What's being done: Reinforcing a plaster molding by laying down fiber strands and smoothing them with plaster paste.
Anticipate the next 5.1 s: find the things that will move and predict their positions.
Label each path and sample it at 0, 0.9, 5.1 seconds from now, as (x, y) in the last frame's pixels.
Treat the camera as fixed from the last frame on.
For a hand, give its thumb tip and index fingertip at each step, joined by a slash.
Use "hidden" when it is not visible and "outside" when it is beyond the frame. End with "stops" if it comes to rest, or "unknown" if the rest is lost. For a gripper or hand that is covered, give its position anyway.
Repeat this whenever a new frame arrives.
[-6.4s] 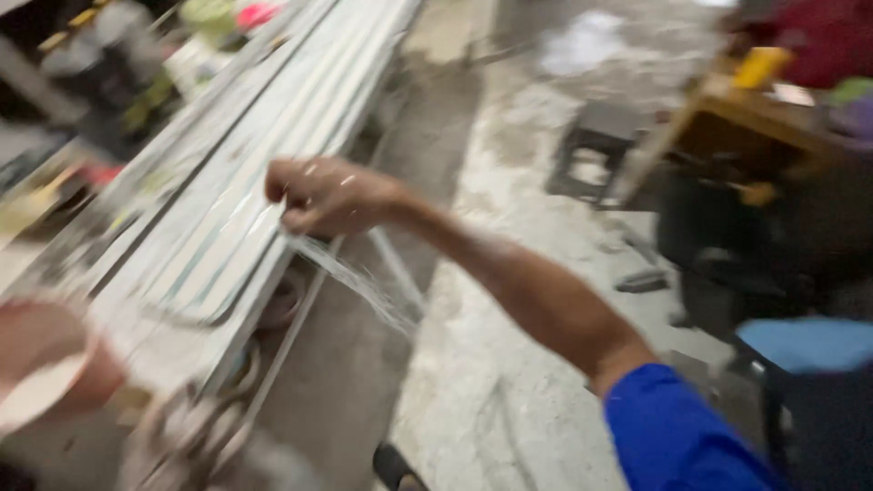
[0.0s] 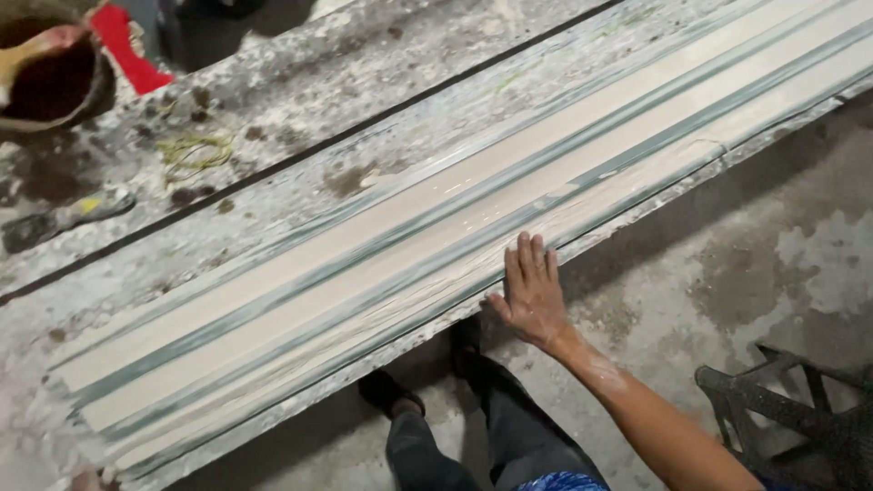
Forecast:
right hand: (486, 296)/(508, 247) (195, 488)/(188, 441) (614, 143)/(639, 113)

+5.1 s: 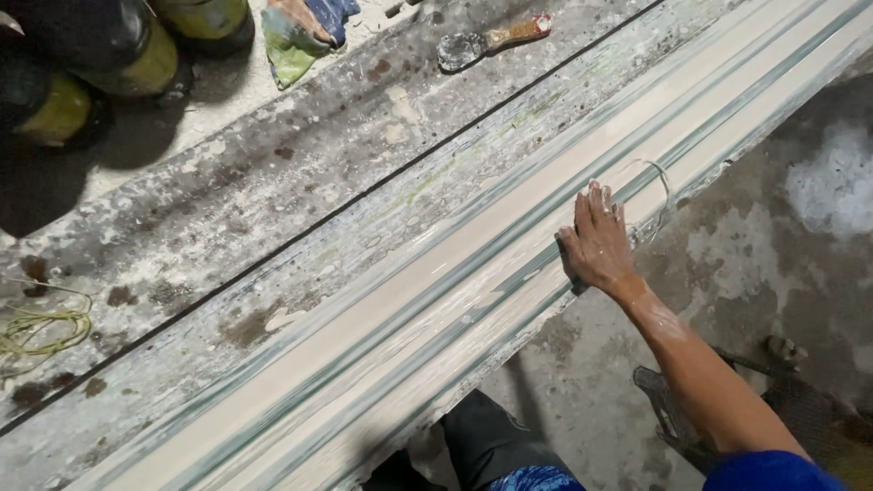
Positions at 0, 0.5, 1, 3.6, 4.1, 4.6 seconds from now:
bundle of white fiber strands: (436, 322) (403, 351) (368, 402) hidden hidden hidden
right hand: (562, 227)/(582, 193) (433, 354)/(450, 302) (312, 456)/(328, 410) unknown

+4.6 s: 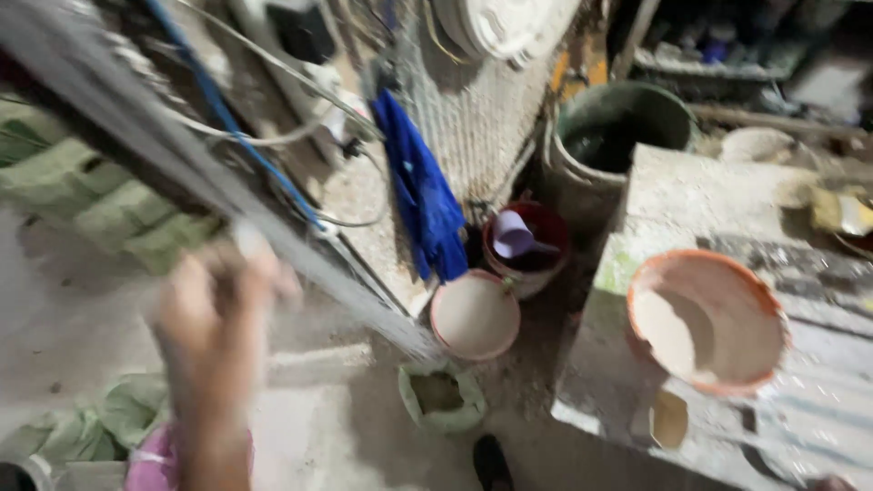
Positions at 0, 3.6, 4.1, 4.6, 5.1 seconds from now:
bundle of white fiber strands: (248, 243) hidden outside outside outside

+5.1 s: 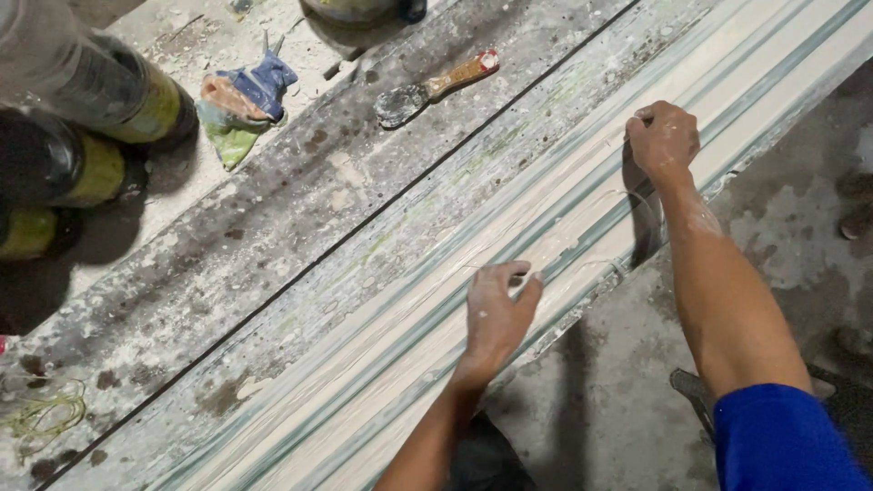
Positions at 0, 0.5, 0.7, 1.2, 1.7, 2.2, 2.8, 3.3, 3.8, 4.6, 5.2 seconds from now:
bundle of white fiber strands: (566, 191) (554, 193) (551, 195) (553, 181) (513, 216) (455, 264) (463, 268) (463, 268) (463, 268) (479, 202) (461, 222)
left hand: (537, 283)/(528, 269) (428, 319)/(424, 318) (396, 321)/(394, 318) (408, 337)/(395, 307) (399, 372)/(368, 335) (266, 487)/(226, 453) outside outside outside (676, 203)/(642, 208) (673, 160)/(644, 172)
right hand: (637, 124)/(641, 118) (622, 129)/(622, 132) (618, 129)/(620, 130) (628, 111)/(638, 98) (488, 248)/(509, 206) (327, 411)/(332, 363) outside outside (460, 489)/(474, 459) (796, 426)/(791, 416) outside

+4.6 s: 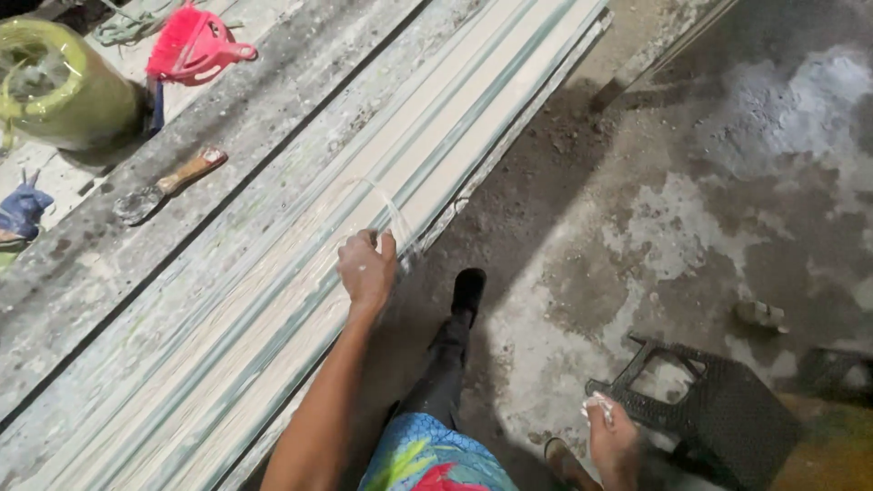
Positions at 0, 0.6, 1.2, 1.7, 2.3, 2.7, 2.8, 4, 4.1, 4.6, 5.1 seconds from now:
bundle of white fiber strands: (293, 252) (276, 274) (278, 279) (297, 261) (328, 231) (324, 225) (327, 220) (418, 143) (420, 139) (432, 141) (424, 132)
left hand: (388, 235)/(376, 241) (411, 193)/(392, 207) (388, 199)/(386, 210) (371, 158)/(383, 164) (349, 159)/(361, 154) (471, 58)/(473, 64) (507, 26)/(508, 32) outside outside outside outside
right hand: (593, 409)/(595, 399) (647, 166)/(645, 172) (530, 37)/(521, 37) (403, 132)/(394, 166) outside outside outside outside outside outside outside

